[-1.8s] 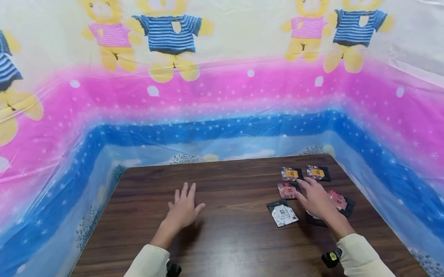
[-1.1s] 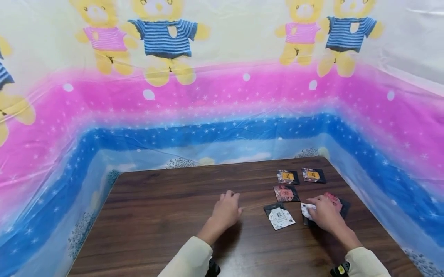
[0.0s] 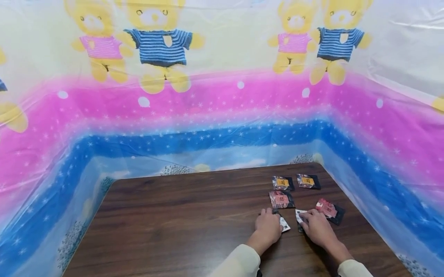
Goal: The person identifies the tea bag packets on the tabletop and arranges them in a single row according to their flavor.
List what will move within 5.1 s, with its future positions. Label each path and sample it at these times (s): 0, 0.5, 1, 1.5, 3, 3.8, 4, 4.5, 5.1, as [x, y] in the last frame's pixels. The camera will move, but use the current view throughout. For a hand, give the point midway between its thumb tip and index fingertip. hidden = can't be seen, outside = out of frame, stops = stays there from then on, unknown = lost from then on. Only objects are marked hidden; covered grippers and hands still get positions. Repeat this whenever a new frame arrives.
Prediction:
white and black tea packet: [277, 222] [276, 222] [276, 222] [272, 221] [247, 220] [232, 222] [228, 222] [224, 222] [212, 223]
left hand: [273, 218] [273, 218] [273, 218] [269, 218] [246, 216] [231, 217] [227, 217] [225, 217] [214, 217]

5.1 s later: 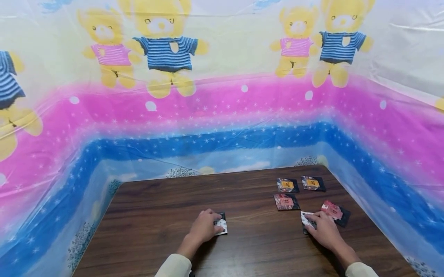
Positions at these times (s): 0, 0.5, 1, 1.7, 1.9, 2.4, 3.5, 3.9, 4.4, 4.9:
white and black tea packet: [217, 224] [205, 224] [194, 225] [174, 227] [168, 228] stops
white and black tea packet: [312, 223] [311, 223] [311, 222] [311, 223] [311, 223] [311, 222] [299, 222] [292, 221] [280, 220] [272, 219]
left hand: [219, 219] [207, 219] [197, 220] [177, 222] [172, 223] stops
right hand: [297, 217] [297, 217] [297, 218] [297, 217] [297, 218] [297, 217] [285, 216] [278, 216] [268, 216] [259, 215]

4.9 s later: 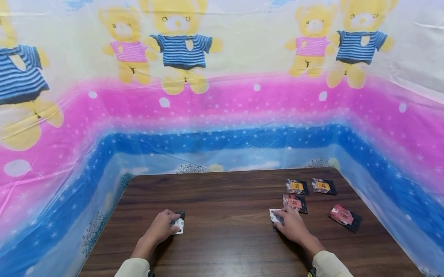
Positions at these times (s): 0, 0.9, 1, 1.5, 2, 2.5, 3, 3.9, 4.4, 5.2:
white and black tea packet: [280, 220] [264, 219] [262, 219] [256, 219] [249, 219] [239, 219] [229, 219] [209, 223] stops
right hand: [267, 215] [251, 214] [249, 215] [243, 215] [236, 213] [227, 214] [218, 214] [198, 217] [201, 207] [268, 193]

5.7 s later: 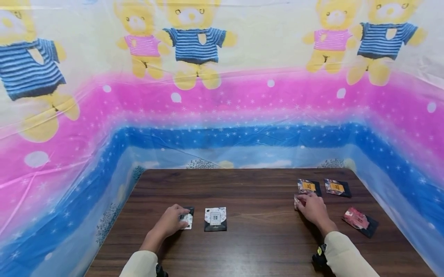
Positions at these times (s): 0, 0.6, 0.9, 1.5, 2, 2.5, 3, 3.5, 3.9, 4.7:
red and black tea packet: [307, 205] [304, 206] [302, 207] [294, 210] [288, 212] [283, 213] [278, 215] [271, 216] [266, 217] [258, 219]
right hand: [289, 198] [287, 199] [285, 201] [277, 204] [272, 205] [267, 207] [261, 208] [255, 210] [251, 211] [243, 212]

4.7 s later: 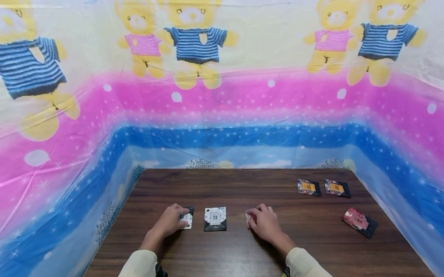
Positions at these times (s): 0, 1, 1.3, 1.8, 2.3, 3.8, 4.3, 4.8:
red and black tea packet: [258, 219] [244, 219] stops
red and black tea packet: [359, 222] [359, 222] [359, 222] [359, 222] [359, 222] [358, 222] [348, 220] [345, 219]
right hand: [243, 212] [229, 213] [227, 213] [254, 201] [306, 199] [339, 211] [328, 208] [325, 208]

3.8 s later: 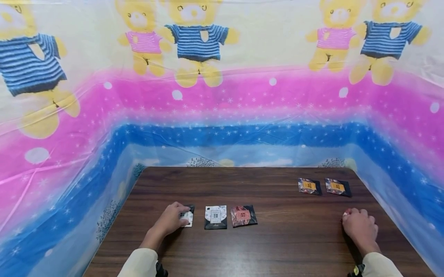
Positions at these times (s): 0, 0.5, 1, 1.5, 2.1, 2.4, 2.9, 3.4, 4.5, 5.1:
red and black tea packet: [359, 221] [349, 219] [345, 218] [341, 217] [337, 216] [334, 216] [329, 215] [323, 214] [306, 214] [295, 214]
right hand: [340, 210] [329, 207] [325, 207] [323, 207] [318, 207] [316, 206] [310, 206] [304, 206] [288, 207] [278, 207]

